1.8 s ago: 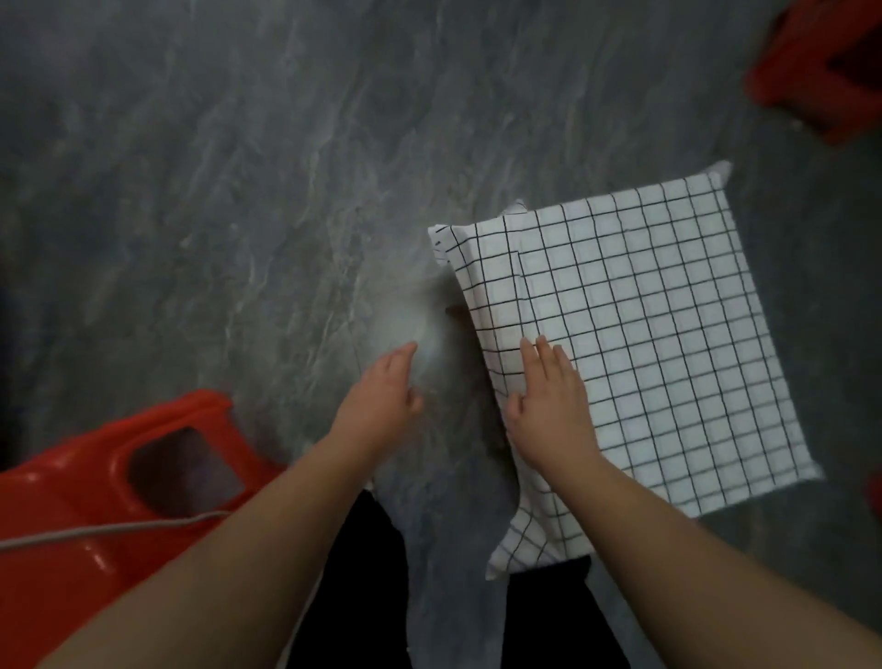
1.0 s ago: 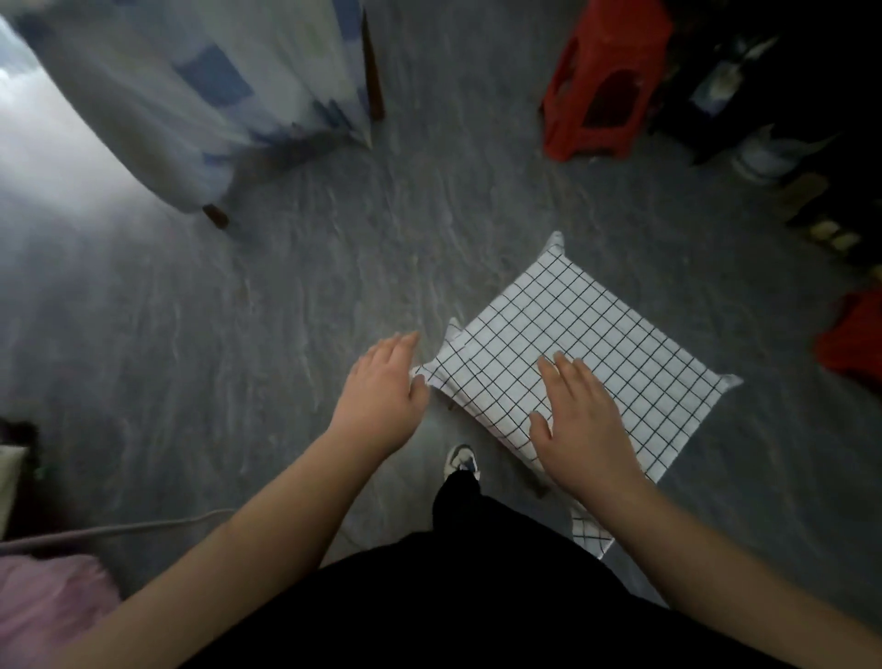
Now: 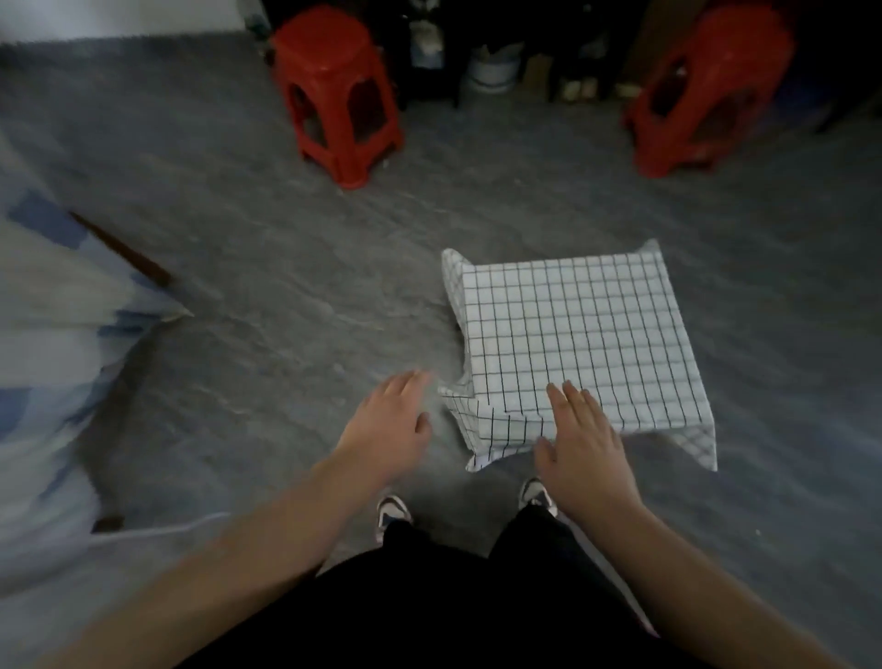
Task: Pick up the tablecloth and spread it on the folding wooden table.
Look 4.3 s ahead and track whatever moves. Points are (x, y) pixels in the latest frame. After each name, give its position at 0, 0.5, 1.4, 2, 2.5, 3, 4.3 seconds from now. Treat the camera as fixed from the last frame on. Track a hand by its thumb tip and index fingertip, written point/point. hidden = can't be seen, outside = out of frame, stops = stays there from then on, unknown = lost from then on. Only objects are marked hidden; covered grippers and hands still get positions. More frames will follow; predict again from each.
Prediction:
white grid-pattern tablecloth: (579, 345) (579, 345) (548, 352) (541, 351) (544, 350) stops
left hand: (422, 412)/(427, 374) (462, 429)/(481, 396) (463, 394)/(496, 397) (472, 397)/(496, 403) (476, 403)/(498, 402) (476, 418)/(515, 406) (475, 429)/(507, 417)
right hand: (542, 433)/(558, 382) (518, 487)/(542, 444) (470, 447)/(478, 449) (483, 461)/(480, 466) (472, 466)/(500, 454) (480, 446)/(526, 441) (478, 453)/(496, 448)

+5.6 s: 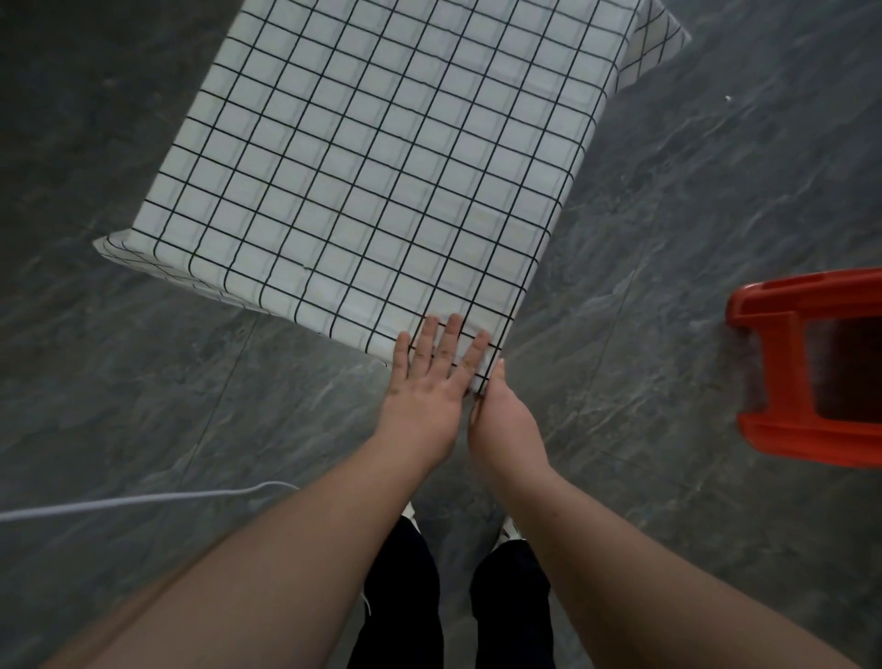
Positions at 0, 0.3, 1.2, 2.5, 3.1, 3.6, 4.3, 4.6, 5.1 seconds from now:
white grid-pattern tablecloth: (393, 172) (391, 170) (381, 125) (381, 125) (381, 125) (378, 162) (402, 171) (399, 164) (393, 150)
left hand: (446, 396)/(477, 326) (459, 394)/(479, 326) (477, 321)/(476, 219) outside (55, 276)/(64, 202) (142, 263)/(165, 239) (172, 259)/(191, 240) unknown
right hand: (477, 399)/(507, 350) (470, 389)/(481, 341) (621, 328)/(650, 243) outside (81, 251)/(89, 182) (151, 272)/(141, 198) (151, 273)/(142, 197) unknown

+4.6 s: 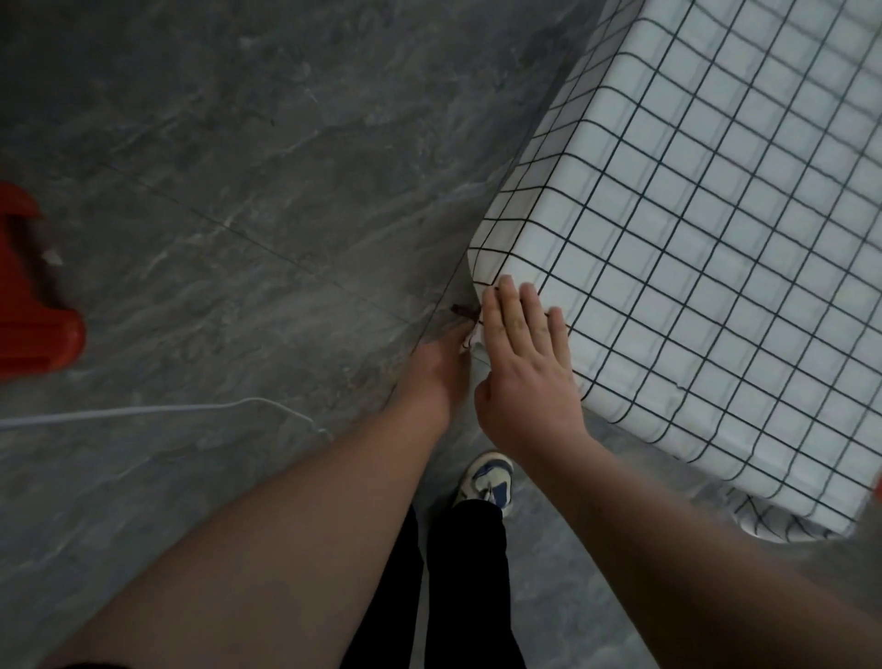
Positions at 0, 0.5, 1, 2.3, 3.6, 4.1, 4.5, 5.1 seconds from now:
white grid-pattern tablecloth: (724, 246) (738, 236) (749, 214) stops

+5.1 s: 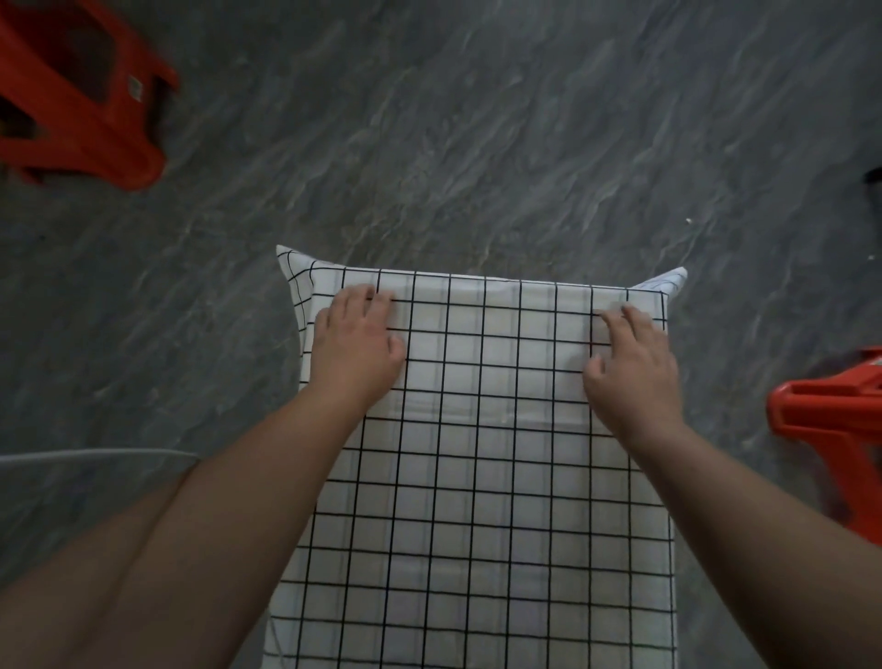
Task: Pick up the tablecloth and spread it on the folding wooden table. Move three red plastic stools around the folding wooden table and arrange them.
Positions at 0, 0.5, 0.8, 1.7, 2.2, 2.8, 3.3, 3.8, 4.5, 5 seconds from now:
left hand: (392, 332)/(385, 293) (392, 326)/(386, 275) (394, 325)/(388, 272) (378, 332)/(375, 273) unknown
right hand: (597, 356)/(610, 310) (586, 344)/(600, 295) (586, 346)/(598, 292) (571, 357)/(578, 287) unknown

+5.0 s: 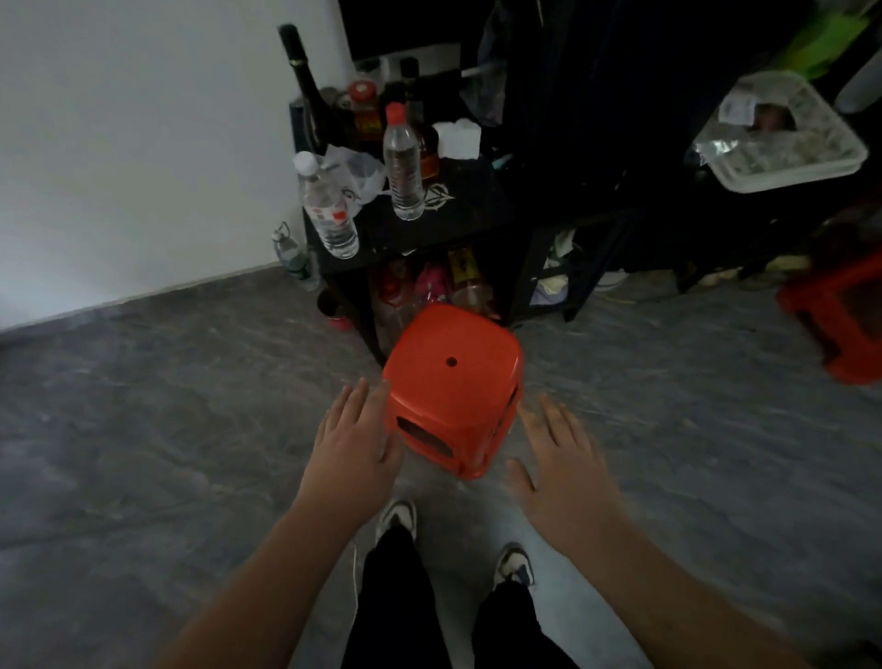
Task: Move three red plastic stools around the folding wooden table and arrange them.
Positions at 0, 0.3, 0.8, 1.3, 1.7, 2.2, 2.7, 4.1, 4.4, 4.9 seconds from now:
red plastic stool: (452, 379) (452, 379) (463, 404) (481, 410) (560, 461) (677, 531) (745, 575) (761, 557) stops
left hand: (397, 434)/(382, 381) (412, 368)/(402, 336) (425, 365)/(419, 321) (451, 371)/(448, 325) (564, 428)/(572, 376) (745, 526)/(773, 474) (843, 560)/(871, 511) outside outside outside
right hand: (511, 454)/(525, 397) (472, 397)/(494, 363) (466, 382)/(497, 358) (498, 396)/(532, 372) (613, 478)/(663, 463) (795, 601)/(870, 613) outside outside outside outside

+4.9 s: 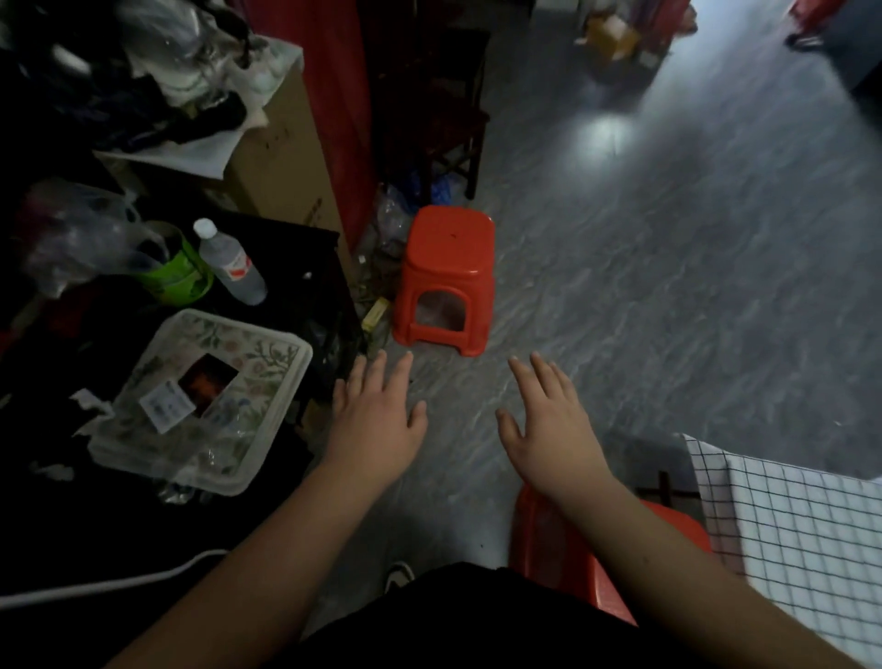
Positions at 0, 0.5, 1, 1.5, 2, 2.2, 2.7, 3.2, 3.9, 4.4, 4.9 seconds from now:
red plastic stool: (446, 273) (446, 273) (446, 273) (444, 305) (471, 303) (494, 301) (575, 325) (657, 361) (732, 411) (710, 443) (704, 443)
left hand: (421, 396)/(402, 345) (451, 257)/(439, 227) (445, 240)/(429, 215) (439, 249)/(428, 222) (465, 234)/(455, 208) (493, 228)/(486, 199) (609, 255)/(610, 226) (726, 292)/(742, 264) (817, 334)/(844, 316) (809, 376)/(837, 361) (809, 366)/(833, 362)
right hand: (499, 410)/(516, 357) (516, 272)/(525, 242) (477, 247)/(489, 224) (466, 254)/(484, 231) (493, 244)/(513, 222) (521, 241)/(544, 220) (634, 277)/(665, 264) (744, 320)/(789, 320) (825, 362)/(876, 374) (811, 406)/(857, 424) (817, 413)/(851, 429)

